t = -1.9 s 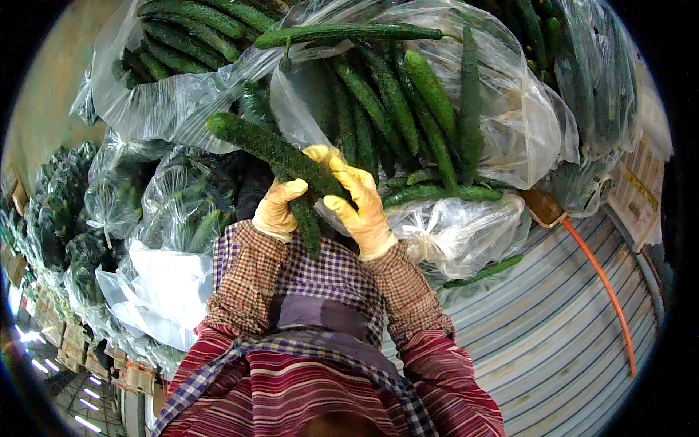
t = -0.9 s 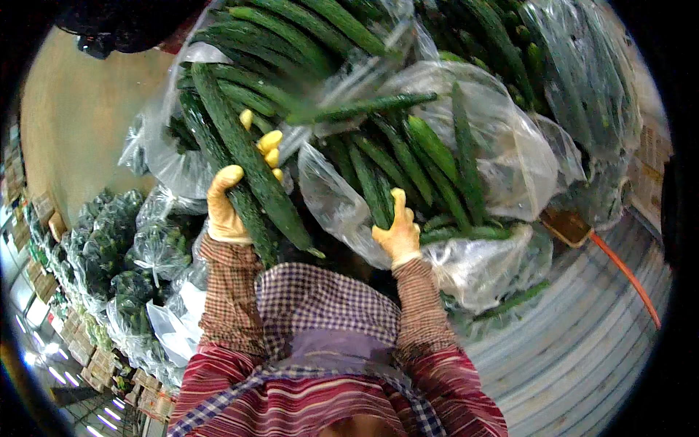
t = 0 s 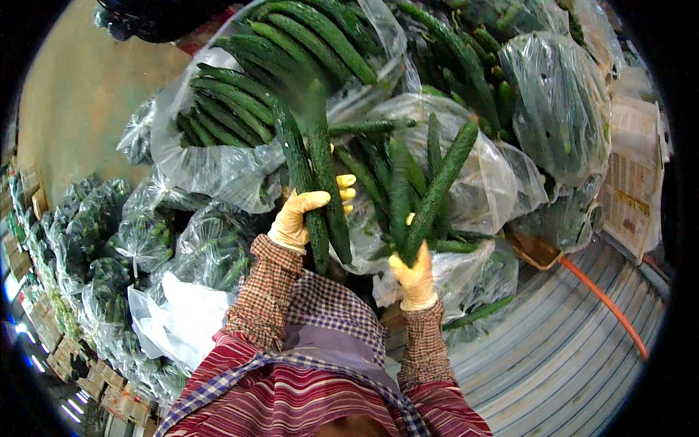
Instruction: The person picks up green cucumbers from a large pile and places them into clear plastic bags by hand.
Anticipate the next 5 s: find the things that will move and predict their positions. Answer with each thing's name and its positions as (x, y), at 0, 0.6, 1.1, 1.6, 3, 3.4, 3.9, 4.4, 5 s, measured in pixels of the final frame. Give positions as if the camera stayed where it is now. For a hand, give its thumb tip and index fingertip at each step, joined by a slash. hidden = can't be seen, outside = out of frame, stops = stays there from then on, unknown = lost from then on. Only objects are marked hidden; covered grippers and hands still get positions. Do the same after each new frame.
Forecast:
bunch of green cucumbers: (313, 180) (331, 139) (282, 97) (242, 164) (278, 167) (265, 166) (263, 187) (310, 200) (275, 88)
long green cucumber: (440, 191) (317, 136) (268, 91) (228, 178) (261, 177) (251, 182) (253, 199) (296, 206) (269, 77)
long green cucumber: hidden hidden hidden hidden hidden (375, 211) (378, 230) (373, 210) (290, 56)
left hand: (327, 199)/(332, 161) (321, 154)/(342, 128) (277, 82)/(292, 72) (225, 159)/(257, 140) (259, 163)/(294, 145) (241, 163)/(280, 143) (243, 183)/(280, 164) (299, 219)/(329, 183) (278, 81)/(291, 67)
right hand: (392, 260)/(407, 227) (350, 211)/(374, 172) (352, 182)/(362, 158) (385, 222)/(394, 200) (368, 222)/(386, 214) (369, 225)/(386, 218) (398, 261)/(395, 245) (393, 283)/(374, 254) (276, 126)/(315, 73)

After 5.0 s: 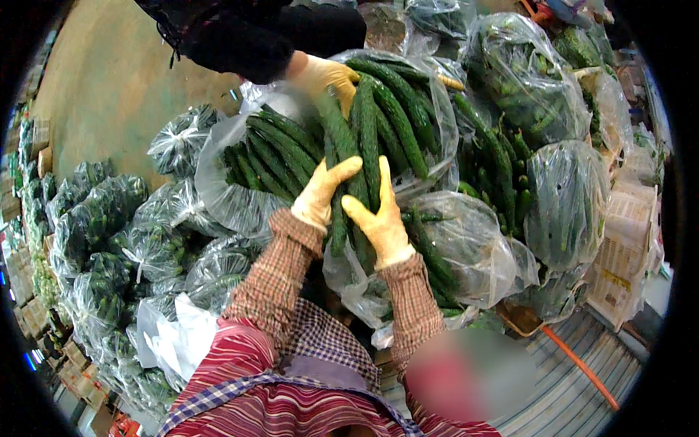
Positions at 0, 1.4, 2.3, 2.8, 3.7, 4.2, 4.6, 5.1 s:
bunch of green cucumbers: (349, 169) (350, 124) hidden hidden hidden hidden hidden hidden
long green cucumber: (369, 142) (362, 102) hidden hidden hidden hidden hidden hidden
dark green cucumber: hidden hidden (432, 259) (452, 265) (489, 275) hidden hidden hidden
open clear plastic bag of cucumbers: (437, 257) (437, 257) (430, 262) (430, 264) (416, 262) (436, 267) (474, 293) (513, 245)
left hand: (358, 167)/(366, 151) (341, 153)/(311, 153) (328, 252)/(331, 251) (319, 259)/(325, 259) (318, 265)/(324, 259) (344, 273)/(352, 268) (414, 305)/(437, 286) (506, 139)/(503, 152)
right hand: (346, 207)/(384, 161) (371, 158)/(387, 120) (416, 271)/(438, 247) (386, 297)/(418, 265) (456, 298)/(494, 276) (490, 276)/(505, 271) (534, 323)/(532, 320) (563, 294)/(561, 293)

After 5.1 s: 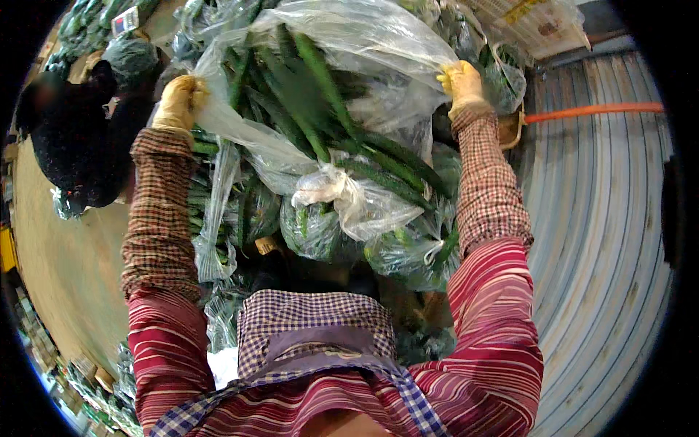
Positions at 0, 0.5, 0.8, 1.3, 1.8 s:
open clear plastic bag of cucumbers: (322, 93) (323, 116) stops
curved dark green cucumber: (408, 160) (411, 161) (389, 150) (426, 184) (461, 229)
left hand: (193, 76)/(198, 82) (182, 140)/(184, 129) (196, 233)/(195, 218) (328, 297)/(324, 281) (328, 302)/(327, 289)
right hand: (440, 62)/(444, 65) (473, 223)/(473, 213) (389, 176)/(401, 144) (421, 209)/(416, 186) (462, 187)/(456, 187)

